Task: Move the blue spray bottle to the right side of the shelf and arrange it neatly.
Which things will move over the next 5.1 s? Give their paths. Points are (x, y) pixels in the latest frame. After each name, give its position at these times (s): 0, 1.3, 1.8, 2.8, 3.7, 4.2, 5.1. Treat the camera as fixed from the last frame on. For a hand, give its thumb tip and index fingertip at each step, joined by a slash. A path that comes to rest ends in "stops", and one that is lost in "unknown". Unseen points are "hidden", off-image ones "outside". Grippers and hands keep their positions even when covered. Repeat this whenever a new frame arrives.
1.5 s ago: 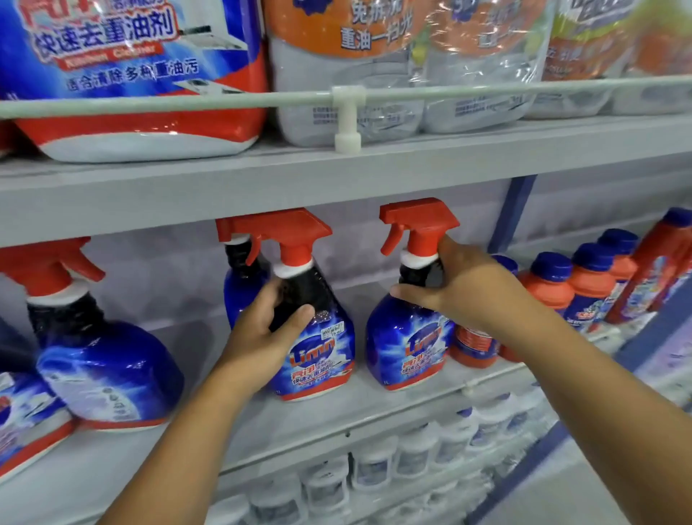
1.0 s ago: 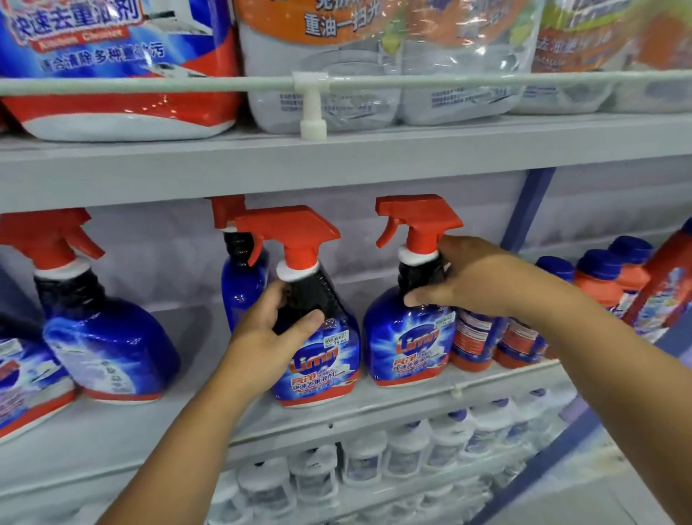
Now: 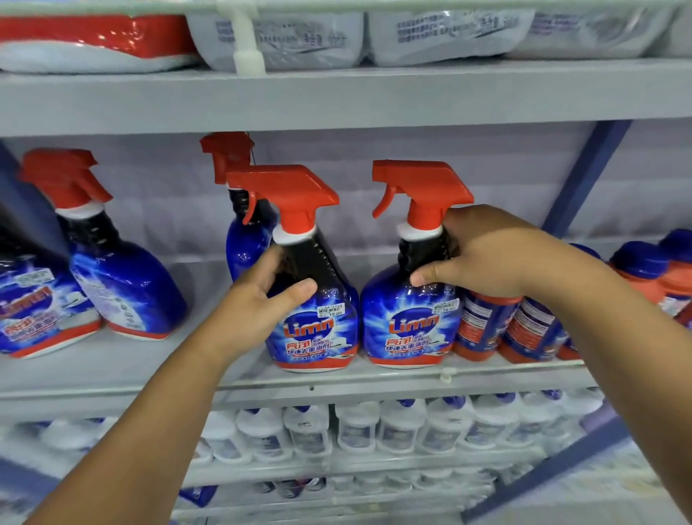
blue spray bottle with red trigger: (414, 284) (395, 282) stops
blue spray bottle with red trigger: (309, 290) (271, 295) stops
blue spray bottle with red trigger: (247, 229) (205, 265) (169, 294) (188, 284) (191, 288) (186, 292) (184, 293)
blue spray bottle with red trigger: (110, 263) (90, 275) (50, 288) (73, 288) (63, 290) (63, 295) (44, 295)
left hand: (318, 284)/(313, 249) (98, 253)/(77, 230) (65, 271)/(44, 235) (109, 271)/(84, 260) (90, 292)/(83, 263) (85, 295)/(88, 267) (87, 295)/(79, 274)
right hand: (408, 276)/(416, 241) (188, 237)/(188, 227) (131, 277)/(168, 240) (160, 269)/(191, 235) (170, 272)/(195, 243) (167, 276)/(189, 248) (160, 279)/(200, 248)

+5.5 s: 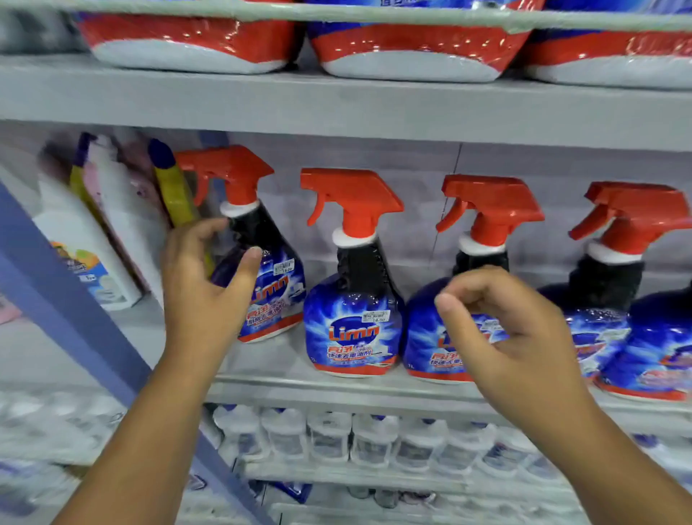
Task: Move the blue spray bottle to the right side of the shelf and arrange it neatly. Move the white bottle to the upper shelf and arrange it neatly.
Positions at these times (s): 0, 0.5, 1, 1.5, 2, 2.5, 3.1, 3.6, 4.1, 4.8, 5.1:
blue spray bottle with red trigger: (259, 265) (254, 278) (248, 287) (251, 287) (252, 284) (253, 284) (249, 283) (249, 283) (249, 283) (249, 283) hidden
left hand: (251, 249)/(225, 226) (268, 264)/(258, 248) (261, 276)/(255, 257) (258, 276)/(255, 260) (266, 292)/(256, 266) (272, 290)/(252, 261) (380, 289)/(362, 261) (297, 273)/(292, 256) (250, 307)/(232, 268) outside outside
right hand: (442, 298)/(446, 302) (337, 280)/(356, 251) (341, 278)/(358, 251) (341, 279)/(360, 251) (345, 298)/(366, 258) (354, 301)/(372, 255) (461, 296)/(476, 260) (487, 293)/(500, 263) (358, 310)/(379, 259) (59, 461)/(38, 429) outside

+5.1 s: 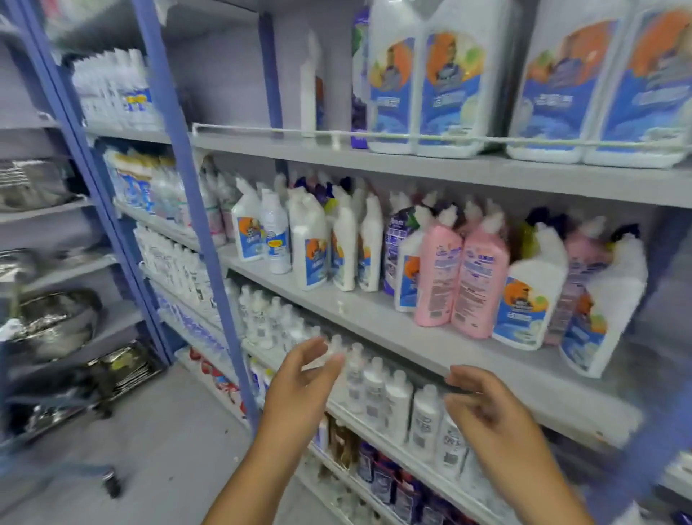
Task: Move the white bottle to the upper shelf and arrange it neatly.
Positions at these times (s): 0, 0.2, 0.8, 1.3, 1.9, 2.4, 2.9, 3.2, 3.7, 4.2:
white bottle with blue label: hidden (261, 221) (261, 221) (257, 211) (265, 225) (267, 241) (157, 240) (80, 160) (93, 74) (149, 82)
white bottle with blue label: (277, 235) (277, 235) (277, 235) (275, 230) (278, 245) (284, 249) (210, 241) (151, 186) (119, 68) (168, 84)
left hand: (337, 350)/(326, 335) (244, 312)/(241, 304) (234, 238)/(232, 231) (257, 197)/(255, 186) (261, 197)/(268, 186) (259, 242)/(262, 221) (157, 239)/(152, 220) (81, 152)/(78, 144) (95, 68)/(90, 70) (147, 73)/(144, 70)
right hand: (445, 403)/(446, 379) (350, 347)/(351, 327) (287, 255)/(290, 242) (257, 233)/(276, 216) (262, 239)/(274, 223) (260, 249)/(277, 235) (168, 242)/(208, 224) (119, 195)/(140, 164) (100, 77)/(110, 68) (149, 85)/(160, 81)

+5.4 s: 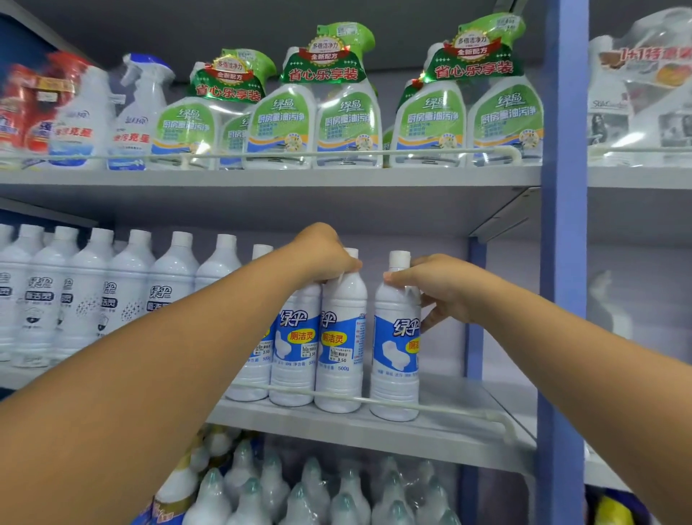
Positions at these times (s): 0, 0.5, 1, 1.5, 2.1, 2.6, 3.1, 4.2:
left hand: (362, 264)/(342, 263) (354, 267)/(346, 270) (366, 265)/(348, 264) (368, 263)/(348, 260) (369, 264)/(344, 262) (319, 229)/(306, 225) (315, 268)/(290, 247) outside
right hand: (386, 279)/(393, 282) (383, 264)/(388, 268) (381, 267)/(393, 267) (378, 266)/(393, 269) (378, 267)/(391, 267) (380, 261)/(391, 266) (386, 272)/(395, 283) outside

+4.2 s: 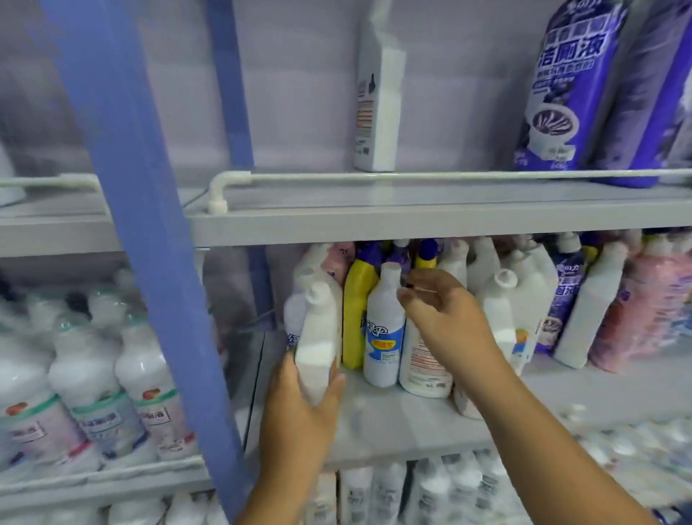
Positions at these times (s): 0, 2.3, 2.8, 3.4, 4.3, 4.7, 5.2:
white bottle with blue label: (384, 327) (66, 343) hidden outside outside outside outside
white bottle with blue label: (295, 312) outside hidden outside outside hidden outside
left hand: (344, 375)/(316, 356) outside unknown

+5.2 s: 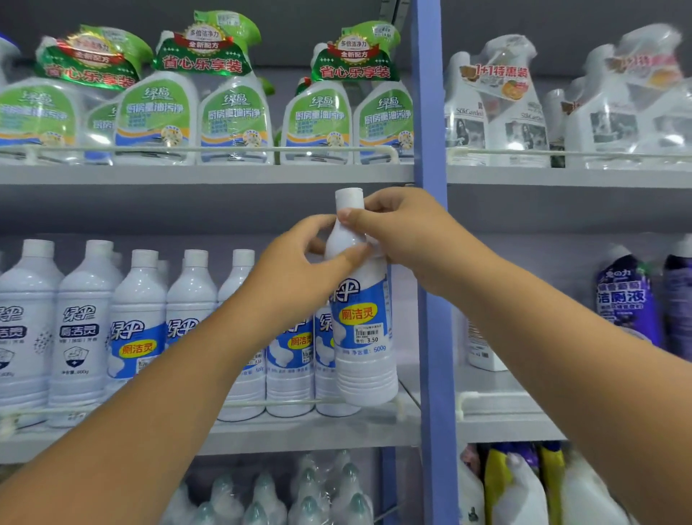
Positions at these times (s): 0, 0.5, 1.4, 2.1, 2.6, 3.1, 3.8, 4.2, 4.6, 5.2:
white bottle with blue label: (243, 352) (243, 352) (243, 352) (243, 352) (243, 352) (243, 352) (243, 352) (243, 352) (243, 352) (237, 336)
white bottle with blue label: (328, 346) (328, 346) (328, 346) (334, 334) (332, 335) (335, 334) stops
white bottle with blue label: (360, 300) (379, 301) (389, 334) (383, 332) stops
left hand: (373, 247)/(360, 213) (395, 247)/(376, 238) (390, 246)/(366, 225) (346, 261)/(342, 261) (347, 260)/(333, 267) (349, 261)/(329, 266) (308, 257)/(299, 256) (300, 258)/(295, 261) (302, 256)/(298, 256) (257, 251)/(251, 260)
right hand: (337, 212)/(346, 222) (412, 201)/(411, 198) (443, 262)/(441, 250) (366, 246)/(376, 254) (377, 254)/(383, 246) (377, 252)/(380, 249) (325, 261)/(337, 261) (324, 258)/(343, 263) (323, 259)/(341, 263) (276, 256)/(288, 260)

